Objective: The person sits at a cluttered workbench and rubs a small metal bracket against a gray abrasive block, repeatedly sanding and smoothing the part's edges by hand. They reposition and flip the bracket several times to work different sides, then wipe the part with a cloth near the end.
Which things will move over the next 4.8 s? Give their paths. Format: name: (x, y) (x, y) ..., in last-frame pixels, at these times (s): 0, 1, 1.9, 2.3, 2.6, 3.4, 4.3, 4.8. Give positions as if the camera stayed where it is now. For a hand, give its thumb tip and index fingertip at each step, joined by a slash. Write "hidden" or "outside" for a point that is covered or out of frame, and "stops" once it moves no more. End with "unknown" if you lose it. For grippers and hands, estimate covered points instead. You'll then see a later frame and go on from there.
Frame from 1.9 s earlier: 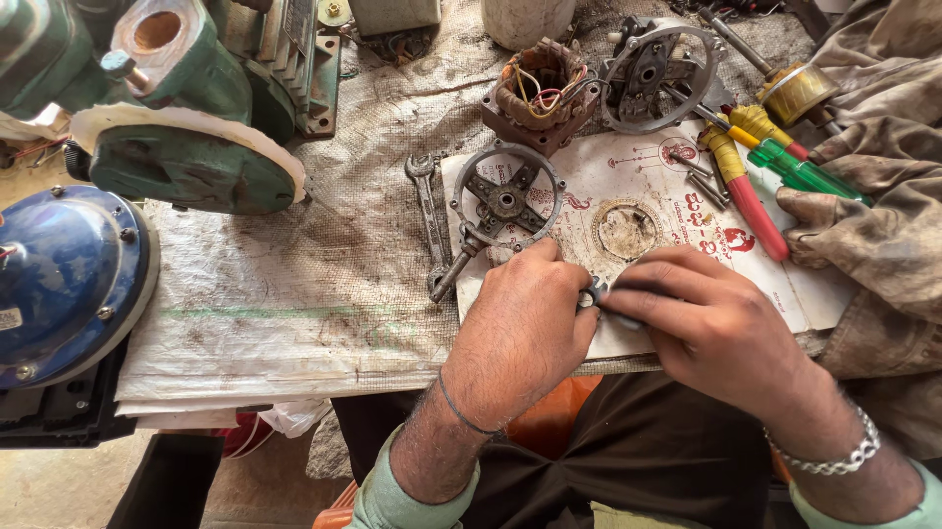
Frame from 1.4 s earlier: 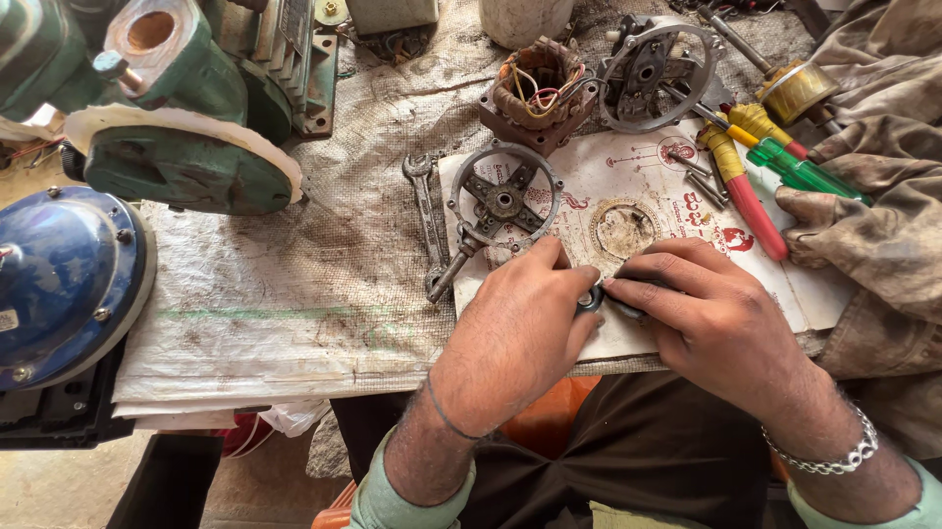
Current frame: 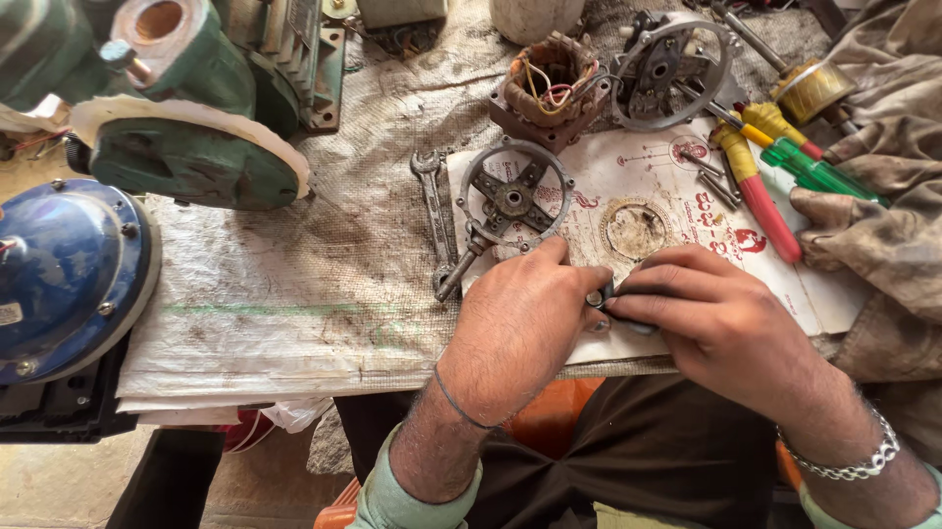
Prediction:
gray abrasive block: (637, 316) (640, 294) (640, 283) (637, 299) (643, 294) (638, 318) (643, 316) (642, 299)
left hand: (602, 327)/(606, 279) (604, 321)/(589, 297) (607, 326)/(590, 296) (607, 326)/(590, 296) (607, 327)/(587, 301) (585, 311)/(593, 280) (598, 320)/(594, 289) (598, 324)/(592, 289)
right hand: (659, 323)/(613, 304) (660, 315)/(620, 275) (645, 299)/(621, 266) (649, 310)/(614, 284) (668, 306)/(625, 277) (658, 323)/(613, 295) (664, 325)/(615, 308) (669, 312)/(623, 284)

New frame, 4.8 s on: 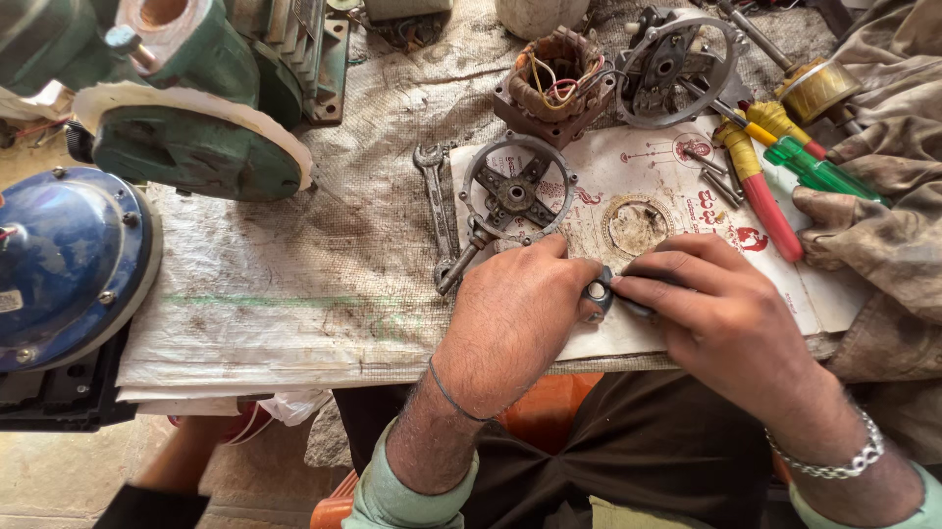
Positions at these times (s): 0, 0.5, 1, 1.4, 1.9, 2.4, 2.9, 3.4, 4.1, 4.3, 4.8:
gray abrasive block: (642, 297) (641, 305) (640, 319) (640, 301) (637, 292) (637, 302) (638, 297) (635, 304) stops
right hand: (668, 310)/(623, 281) (667, 321)/(617, 297) (655, 330)/(610, 310) (667, 316)/(619, 286) (647, 312)/(614, 283) (645, 319)/(608, 297) (647, 312)/(614, 286) (661, 317)/(615, 291) stops

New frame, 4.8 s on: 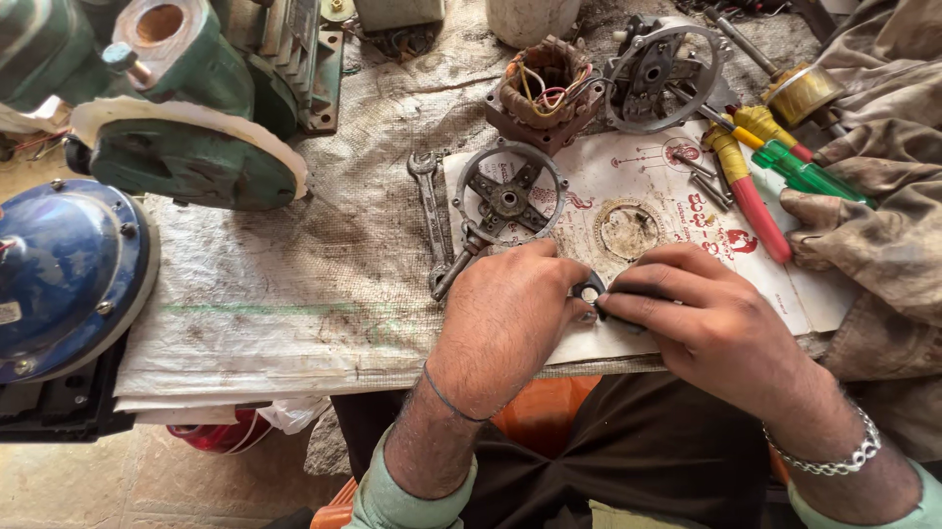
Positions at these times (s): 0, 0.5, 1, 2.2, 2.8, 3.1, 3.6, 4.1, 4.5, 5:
gray abrasive block: (630, 310) (632, 317) (632, 308) (636, 312) (641, 297) (644, 291) (639, 308) (638, 304) (636, 311) (635, 301)
left hand: (587, 316)/(582, 284) (588, 315)/(582, 288) (583, 315)/(580, 291) (584, 307)/(577, 291) (580, 301)/(596, 276) (586, 310)/(584, 285) (595, 314)/(580, 298) (586, 308)/(576, 296) (582, 303)/(574, 296) (582, 311)/(568, 299)
right hand: (656, 324)/(607, 299) (651, 326)/(605, 310) (653, 322)/(609, 299) (664, 328)/(614, 308) (654, 312)/(615, 292) (653, 309)/(618, 283) (659, 325)/(613, 305) (663, 319)/(615, 295) (656, 328)/(609, 309) (649, 320)/(614, 297)

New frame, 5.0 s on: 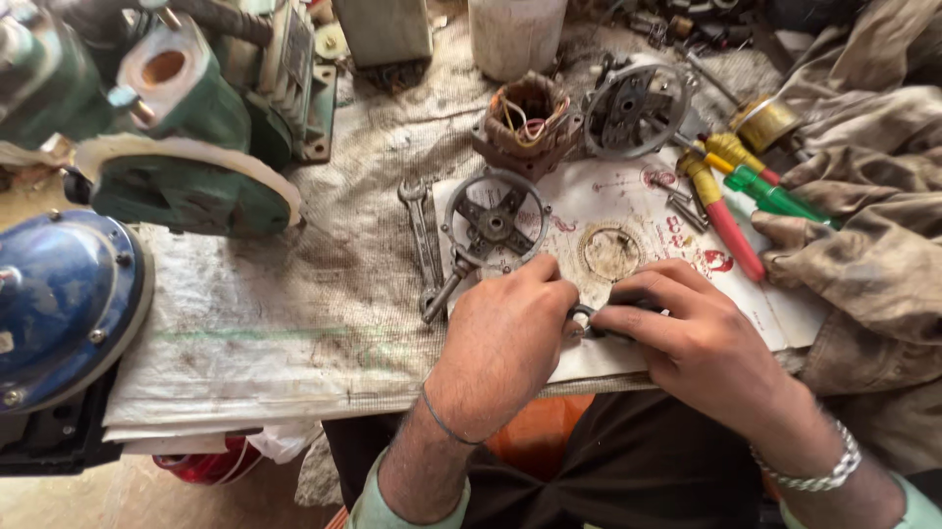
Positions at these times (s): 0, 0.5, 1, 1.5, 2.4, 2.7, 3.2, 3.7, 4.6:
gray abrasive block: (623, 319) (621, 316) (622, 322) (629, 317) (654, 290) (638, 308) (632, 313) (634, 316) (638, 320)
left hand: (571, 330)/(557, 319) (570, 330)/(554, 317) (573, 326)/(555, 317) (578, 335)/(560, 316) (584, 332)/(560, 316) (590, 330)/(576, 317) (577, 330)/(575, 322) (566, 332)/(573, 322) (565, 330)/(572, 326)
right hand: (637, 337)/(602, 315) (638, 335)/(601, 310) (634, 348)/(593, 330) (642, 333)/(606, 315) (671, 298)/(635, 272) (655, 314)/(618, 295) (654, 331)/(610, 299) (649, 338)/(614, 304) (653, 336)/(614, 308)

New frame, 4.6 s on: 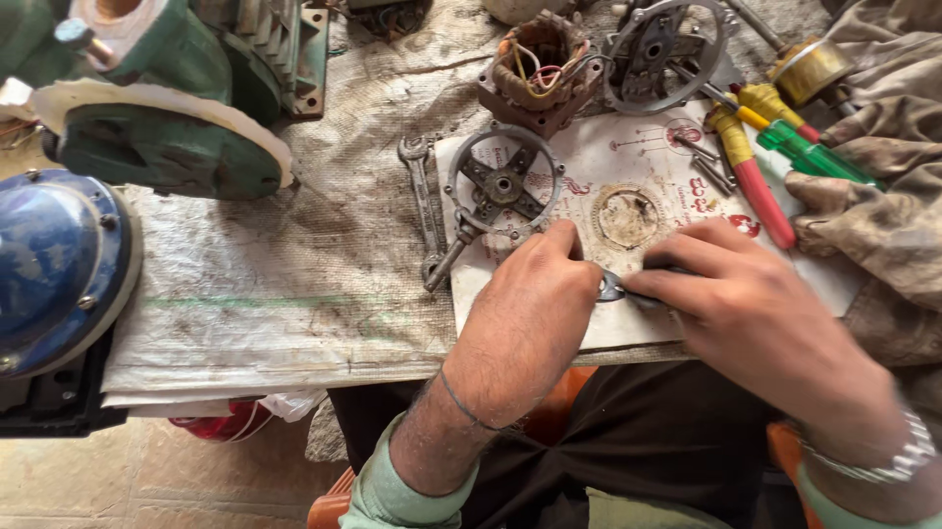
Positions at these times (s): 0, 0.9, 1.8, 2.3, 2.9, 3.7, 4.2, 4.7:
gray abrasive block: (651, 289) (633, 283) (651, 285) (646, 294) (634, 284) (635, 278) (621, 281) (620, 282)
left hand: (573, 299)/(581, 295) (567, 299)/(577, 291) (576, 297)/(581, 297) (619, 326)/(604, 240) (611, 303)/(602, 208) (610, 305)/(599, 204) (597, 296)/(593, 198) (599, 298)/(591, 192)
right hand: (665, 306)/(626, 277) (648, 307)/(615, 269) (672, 302)/(630, 280) (679, 316)/(630, 283) (663, 302)/(620, 266) (664, 295)/(618, 268) (648, 301)/(606, 266) (649, 304)/(601, 264)

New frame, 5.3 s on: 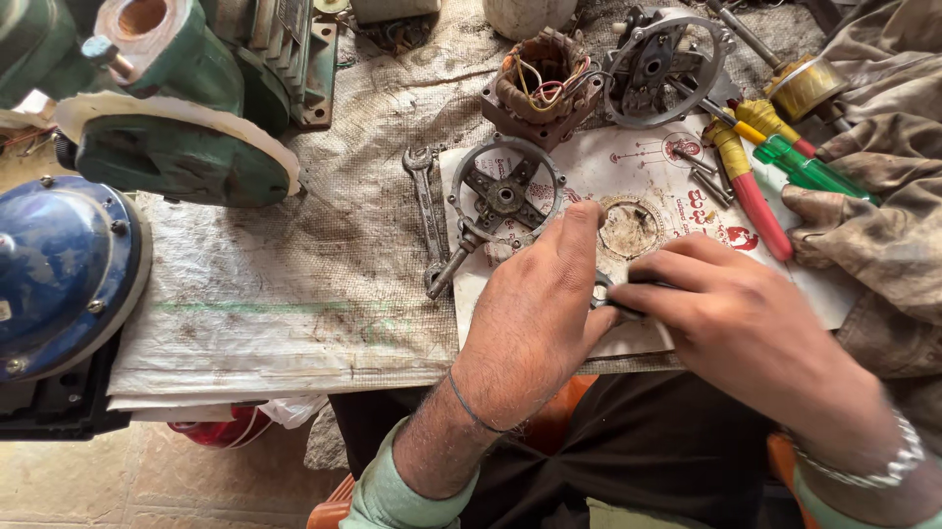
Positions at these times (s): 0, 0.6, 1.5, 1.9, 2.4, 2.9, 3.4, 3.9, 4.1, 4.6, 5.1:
gray abrasive block: (636, 304) (672, 295) (646, 299) (644, 291) (638, 291) (637, 293) (640, 299) (644, 306) stops
left hand: (610, 313)/(592, 208) (606, 326)/(607, 264) (615, 326)/(606, 285) (617, 326)/(587, 292) (614, 323)/(589, 301) stops
right hand: (659, 316)/(616, 288) (701, 313)/(653, 284) (676, 314)/(628, 284) (672, 306)/(626, 277) (668, 308)/(623, 275) (660, 320)/(626, 278) (672, 317)/(625, 282) (674, 311)/(624, 296) (680, 331)/(623, 303) (682, 326)/(628, 294) (679, 325)/(628, 294)

